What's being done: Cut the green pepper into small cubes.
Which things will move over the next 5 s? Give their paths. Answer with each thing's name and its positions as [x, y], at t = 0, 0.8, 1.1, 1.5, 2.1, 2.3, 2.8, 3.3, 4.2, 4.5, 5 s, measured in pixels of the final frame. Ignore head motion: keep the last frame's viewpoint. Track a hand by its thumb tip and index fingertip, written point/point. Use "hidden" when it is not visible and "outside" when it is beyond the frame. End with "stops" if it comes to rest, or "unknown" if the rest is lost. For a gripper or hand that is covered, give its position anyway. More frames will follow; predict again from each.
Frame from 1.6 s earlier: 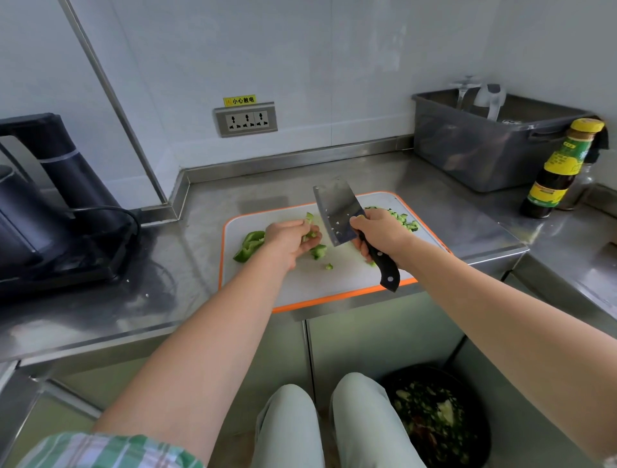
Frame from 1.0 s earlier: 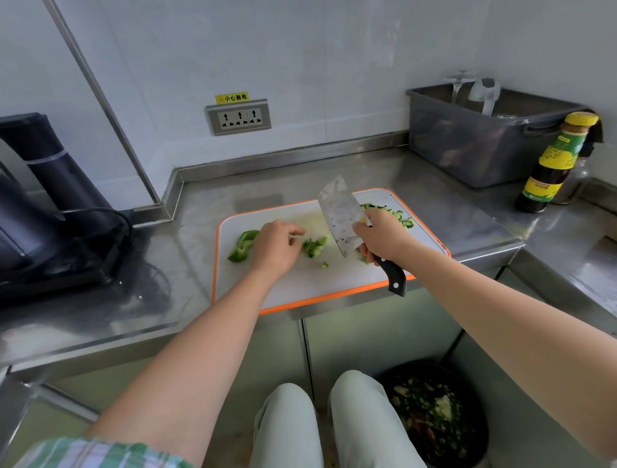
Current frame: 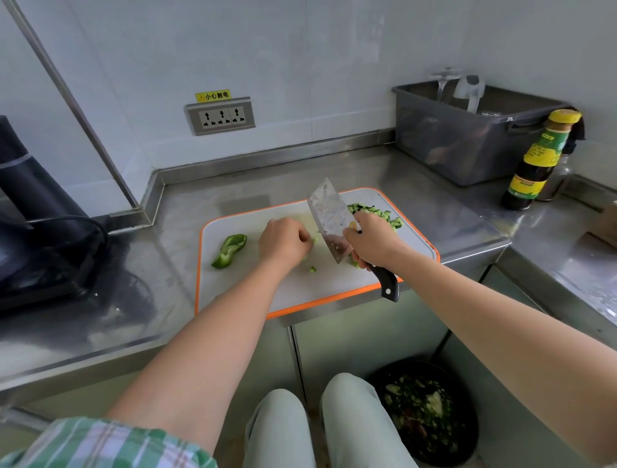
cleaver with black handle: [340, 229] [324, 235] [323, 234] [315, 237] [312, 230] [309, 232] [307, 235] [307, 235] [299, 235] [292, 231] [301, 232]
left hand: [308, 239]/[309, 240] [282, 246]/[293, 239] [305, 258]/[298, 241] [299, 251]/[299, 246] [300, 252]/[299, 247] [298, 250]/[298, 246] [301, 252]/[299, 251] [297, 252]/[298, 248] [295, 253]/[297, 250] [297, 252]/[297, 251] [286, 260]/[289, 252]
right hand: [352, 229]/[352, 232] [328, 232]/[340, 239] [339, 229]/[341, 237] [335, 233]/[333, 237] [330, 237]/[328, 232] [331, 234]/[328, 230] [326, 242]/[325, 240] [330, 240]/[328, 236] [322, 240]/[323, 241] [309, 242]/[311, 233] [322, 239]/[321, 232]

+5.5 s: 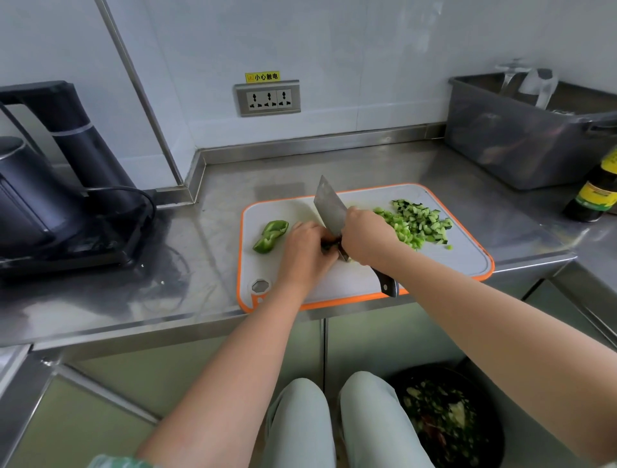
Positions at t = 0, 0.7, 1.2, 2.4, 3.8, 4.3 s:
cleaver with black handle: [336, 222] [334, 227] [327, 227] [331, 224] [359, 239] [363, 213]
left hand: [335, 249]/[333, 251] [319, 246]/[323, 245] [321, 245]/[316, 250] [317, 243]/[318, 246] [314, 250]/[318, 249] [337, 213]/[347, 228]
right hand: [354, 235]/[355, 225] [358, 243]/[353, 235] [347, 240]/[348, 233] [349, 227]/[350, 225] [377, 246]/[376, 251] [372, 227]/[380, 219]

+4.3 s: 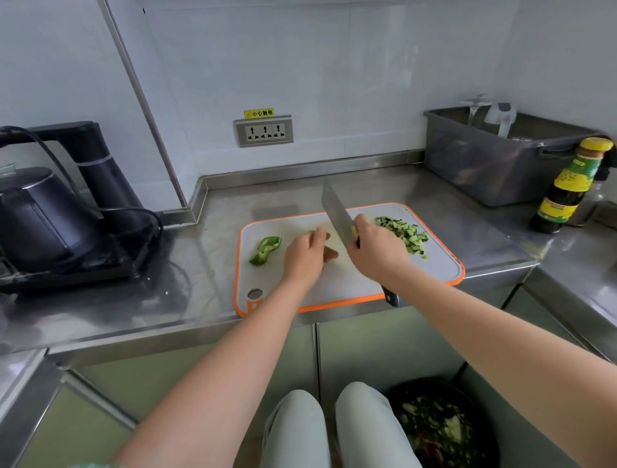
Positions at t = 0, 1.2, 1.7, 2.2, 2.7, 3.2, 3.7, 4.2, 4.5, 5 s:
cleaver with black handle: [345, 227] [335, 245] [334, 246] [321, 244] [318, 248] [315, 234] [370, 217] [381, 225] [379, 223] [366, 247]
pile of diced green pepper: hidden [379, 241] [379, 241] [379, 241] [379, 241] [379, 241] [379, 241] [379, 241] [391, 253] [391, 241]
left hand: [323, 227]/[332, 241] [326, 226]/[334, 231] [323, 230]/[330, 236] [306, 228]/[315, 233] [302, 228]/[316, 238] [296, 218]/[307, 228] [351, 224]/[349, 209] [362, 232]/[354, 215] [342, 228]/[332, 227] [296, 247]/[294, 236]
right hand: [353, 239]/[360, 232] [343, 226]/[331, 215] [349, 225]/[350, 213] [350, 230]/[348, 215] [333, 232]/[331, 221] [351, 228]/[352, 214] [379, 237]/[382, 236] [391, 242]/[401, 240] [389, 236]/[397, 239] [377, 254]/[375, 260]

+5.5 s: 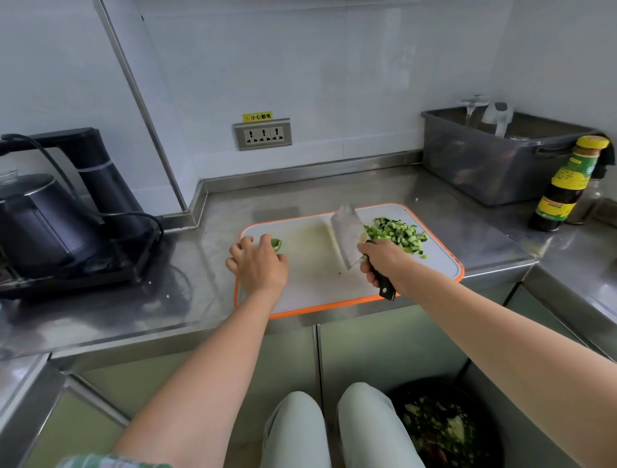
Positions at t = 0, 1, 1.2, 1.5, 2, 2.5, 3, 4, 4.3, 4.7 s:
cleaver with black handle: [353, 243] [369, 252] [355, 256] [370, 246] [342, 221] [335, 256] [334, 256] [334, 256] [334, 256] [323, 250]
curved green pepper piece: [273, 246] [290, 255] [302, 254] [303, 256] [296, 252] hidden hidden hidden hidden [292, 253]
left hand: [273, 254]/[269, 242] [281, 255]/[284, 250] [291, 256]/[296, 248] [292, 258]/[296, 249] [289, 247]/[284, 236] [329, 222]/[335, 222] [370, 209]/[366, 216] [349, 213]/[348, 216] [324, 225]/[325, 231] [297, 260]/[271, 241]
right hand: [360, 248]/[361, 254] [382, 258]/[384, 268] [373, 261]/[380, 271] [382, 250]/[387, 260] [356, 235]/[356, 237] [335, 249]/[333, 246] [417, 202]/[417, 199] [367, 216]/[368, 215] [374, 216]/[363, 216] [330, 287]/[338, 250]

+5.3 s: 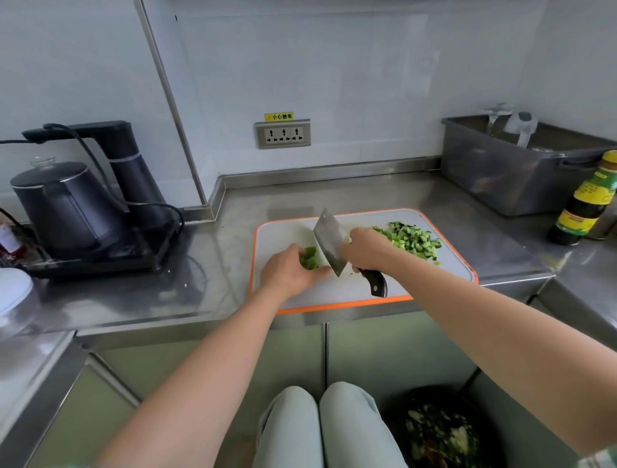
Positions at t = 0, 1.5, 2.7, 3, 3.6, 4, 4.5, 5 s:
cleaver with black handle: [337, 248] [321, 254] [349, 249] [348, 248] [343, 247] [343, 253] [340, 243] [337, 249]
left hand: [329, 268]/[306, 256] [303, 267]/[300, 269] [312, 247]/[316, 242] [322, 251]/[316, 252] [323, 251]/[319, 254] stops
right hand: [348, 250]/[354, 259] [341, 253]/[341, 258] [364, 252]/[364, 253] [368, 254]/[362, 253] [362, 249]/[360, 251] [363, 257]/[359, 259] [352, 249]/[355, 251] [355, 252]/[356, 252]

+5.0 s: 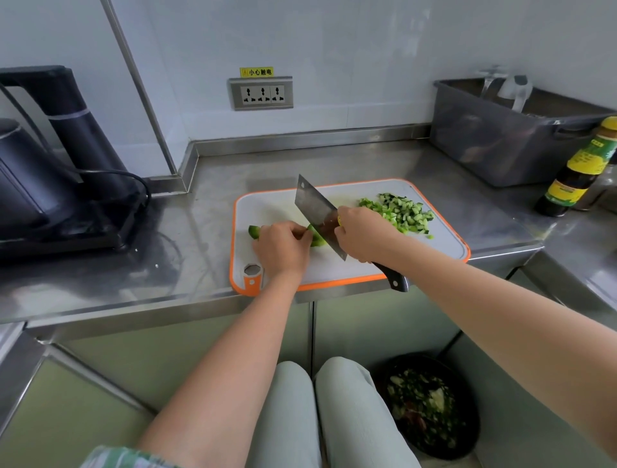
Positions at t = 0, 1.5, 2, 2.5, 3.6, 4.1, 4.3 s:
cleaver with black handle: [326, 223] [321, 225] [329, 220] [312, 224] [327, 213] [321, 223] [321, 224]
curved green pepper piece: [303, 234] [299, 235] [297, 233] [291, 236] [290, 234] [284, 236] [284, 236]
right hand: [346, 226]/[347, 226] [341, 233]/[341, 236] [342, 218]/[348, 224] [330, 240]/[328, 236] [336, 217]/[342, 223] [340, 239]/[340, 231] [341, 239]/[338, 233]

